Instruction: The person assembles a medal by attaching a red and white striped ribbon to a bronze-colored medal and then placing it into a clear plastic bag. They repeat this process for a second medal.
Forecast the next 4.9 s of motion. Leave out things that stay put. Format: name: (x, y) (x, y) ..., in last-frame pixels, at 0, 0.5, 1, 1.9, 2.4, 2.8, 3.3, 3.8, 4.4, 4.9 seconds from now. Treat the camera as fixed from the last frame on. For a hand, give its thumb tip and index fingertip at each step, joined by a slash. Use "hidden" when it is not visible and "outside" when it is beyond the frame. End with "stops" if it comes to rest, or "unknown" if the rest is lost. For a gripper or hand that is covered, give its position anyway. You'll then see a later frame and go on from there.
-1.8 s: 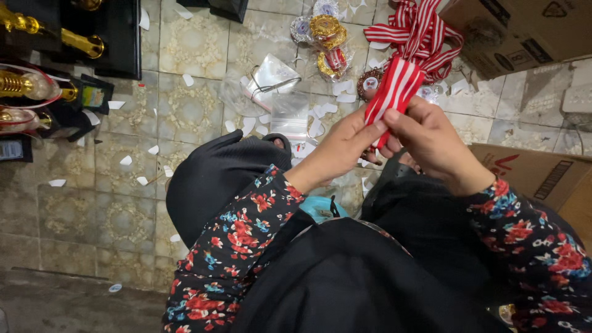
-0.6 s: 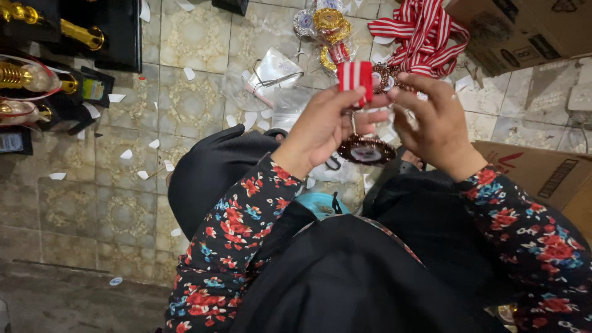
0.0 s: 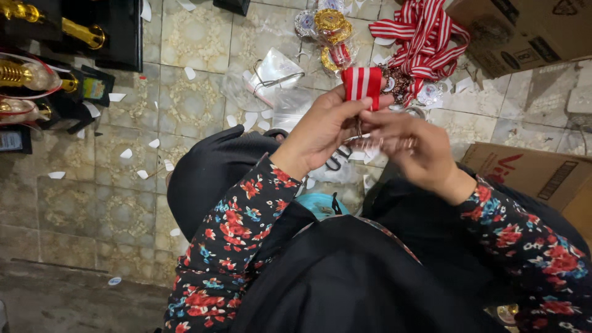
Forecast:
bronze medal with striped ribbon: (375, 142) (383, 107) (391, 95) (231, 34) (221, 38) (222, 34) (233, 32) (239, 38) (332, 111) (358, 95)
clear plastic bag: hidden hidden hidden hidden hidden hidden hidden (321, 55) (345, 77) (380, 62)
left hand: (372, 98)/(377, 91) (398, 97)/(394, 105) (391, 101)/(392, 62) (217, 38)/(219, 23) (204, 35)/(215, 32) (206, 33)/(214, 28) (215, 30)/(224, 25) (220, 34)/(228, 29) (333, 108)/(336, 93) (353, 92)/(362, 61)
right hand: (376, 145)/(372, 134) (391, 110)/(395, 96) (394, 103)/(386, 97) (326, 87)/(329, 74) (304, 90)/(309, 66) (305, 80)/(303, 75) (311, 69)/(316, 69) (325, 46)/(319, 45) (364, 54)/(363, 58) (363, 115)/(375, 84)

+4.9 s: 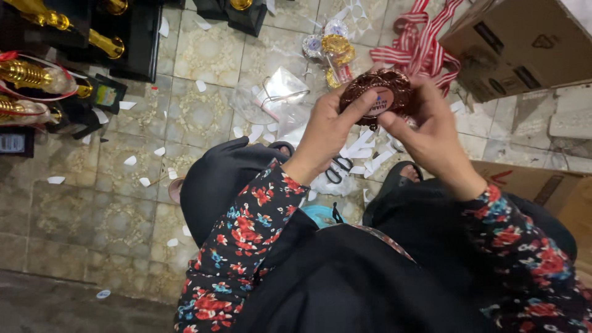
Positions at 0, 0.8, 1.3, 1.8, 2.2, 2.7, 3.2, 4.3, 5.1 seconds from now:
bronze medal with striped ribbon: (376, 98) (421, 95) (418, 159) (462, 117) (445, 106) (423, 122) (412, 135) (397, 125) (390, 134)
clear plastic bag: (398, 69) (412, 53) (401, 128) (402, 112) (404, 131) (400, 143) (394, 140) (396, 118) (395, 122)
left hand: (374, 94)/(380, 69) (366, 84)/(373, 56) (397, 124)/(398, 138) (385, 116)/(382, 119) (388, 126)/(382, 122) (388, 127)/(385, 131) (397, 143)/(396, 131) (401, 126)/(404, 101) (395, 111)/(401, 102)
right hand: (382, 116)/(391, 90) (417, 101)/(408, 90) (414, 171)/(404, 161) (454, 127)/(446, 123) (433, 111)/(453, 96) (424, 118)/(424, 120) (402, 137)/(411, 145) (409, 126)/(410, 101) (403, 134)/(432, 130)

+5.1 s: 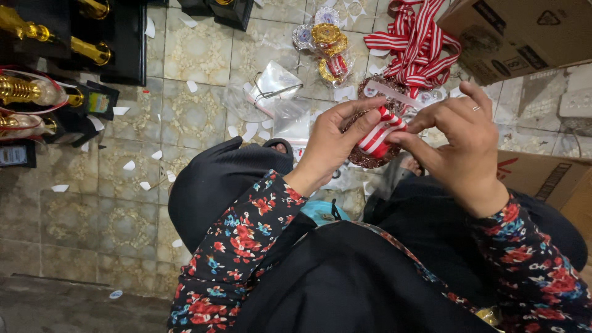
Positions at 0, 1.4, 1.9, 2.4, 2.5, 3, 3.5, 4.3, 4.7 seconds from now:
bronze medal with striped ribbon: (375, 137) (371, 150) (370, 138) (370, 141) (371, 143) (390, 134) (380, 141) (376, 142) (372, 141)
clear plastic bag: (379, 125) (378, 134) (377, 125) (377, 126) (377, 126) (393, 122) (385, 123) (381, 124) (379, 127)
left hand: (378, 114)/(385, 102) (371, 110)/(386, 113) (357, 100)/(376, 101) (354, 98)/(372, 99) (359, 103)/(375, 100) (360, 139)/(388, 93) (371, 111)/(380, 113) (367, 109)/(378, 104) (360, 105)/(369, 105)
right hand: (387, 137)/(418, 132) (390, 136)/(411, 122) (408, 110)/(405, 106) (410, 122)/(411, 99) (409, 113)/(409, 109) (428, 100)/(429, 97) (440, 106)/(453, 86) (410, 124)/(437, 98) (409, 127)/(417, 111)

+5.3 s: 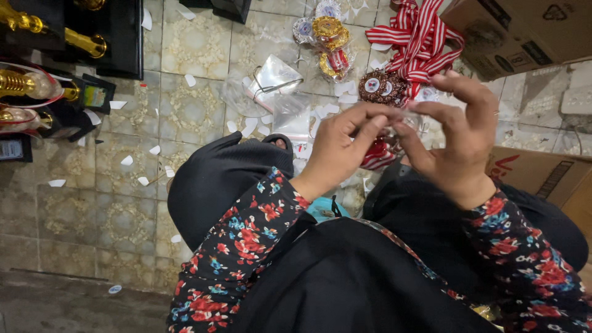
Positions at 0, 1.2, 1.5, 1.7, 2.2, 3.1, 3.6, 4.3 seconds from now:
bronze medal with striped ribbon: (377, 150) (376, 149) (364, 138) (362, 137) (359, 129) (371, 135) (376, 137) (380, 155)
clear plastic bag: (388, 134) (392, 135) (373, 120) (372, 119) (366, 113) (376, 118) (380, 123) (386, 146)
left hand: (384, 118)/(398, 115) (391, 125)/(401, 116) (355, 91)/(371, 88) (350, 88)/(367, 85) (342, 80)/(357, 75) (360, 98)/(369, 88) (356, 96)/(370, 83) (344, 115)/(349, 123)
right hand: (401, 119)/(418, 106) (437, 108)/(431, 107) (560, 67)/(549, 65) (554, 56)/(546, 57) (425, 114)/(444, 53) (415, 108)/(403, 97) (426, 104)/(422, 85) (438, 120)/(445, 126)

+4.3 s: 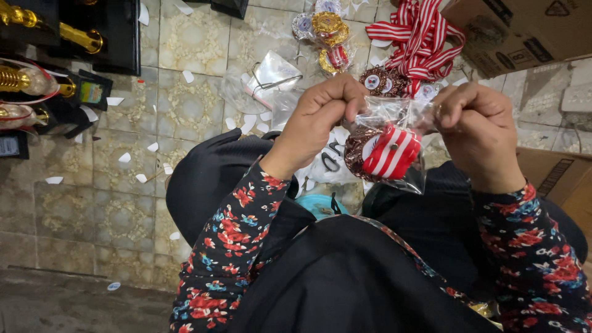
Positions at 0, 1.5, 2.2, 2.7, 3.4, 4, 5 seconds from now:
bronze medal with striped ribbon: (381, 153) (374, 161) (371, 148) (381, 88) (375, 109) (382, 112) (372, 77)
clear plastic bag: (387, 143) (379, 154) (379, 145) (381, 92) (377, 106) (382, 108) (372, 77)
left hand: (345, 111)/(350, 120) (362, 141)/(360, 125) (357, 126)/(351, 120) (374, 103)/(367, 100) (368, 86)/(366, 90) (366, 94)/(368, 94) (237, 35)/(257, 15)
right hand: (440, 117)/(447, 124) (415, 159)/(397, 124) (404, 149)/(399, 139) (385, 132)/(379, 127) (379, 109)/(386, 113) (427, 76)/(387, 109) (374, 77)/(367, 79)

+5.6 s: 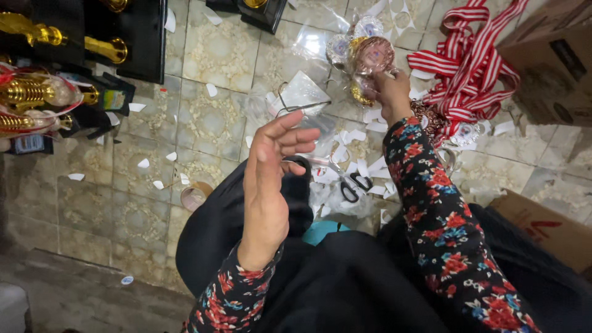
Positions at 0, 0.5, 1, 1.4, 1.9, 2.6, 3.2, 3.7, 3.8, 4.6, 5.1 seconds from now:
bronze medal with striped ribbon: (418, 117) (418, 117) (418, 117) (418, 117) (407, 116) (435, 88) (504, 211) (384, 254) (375, 253) (332, 267) (255, 214)
left hand: (262, 148)/(297, 118) (259, 134)/(296, 115) (267, 137)/(306, 118) (288, 147)/(321, 126) (309, 146)/(334, 128) (312, 159)/(341, 137) (391, 204)/(436, 201) (421, 243)/(418, 222) (409, 238)/(413, 222) (411, 261)/(403, 258) (277, 152)/(280, 157)
right hand: (375, 72)/(379, 67) (354, 68)/(367, 48) (341, 86)/(362, 55) (391, 114)/(395, 105) (409, 126)/(417, 113) (439, 94)/(438, 92) (495, 245)/(534, 181) (391, 269)/(403, 245) (388, 271)/(396, 245) (428, 271)/(423, 264) (566, 261)/(557, 259)

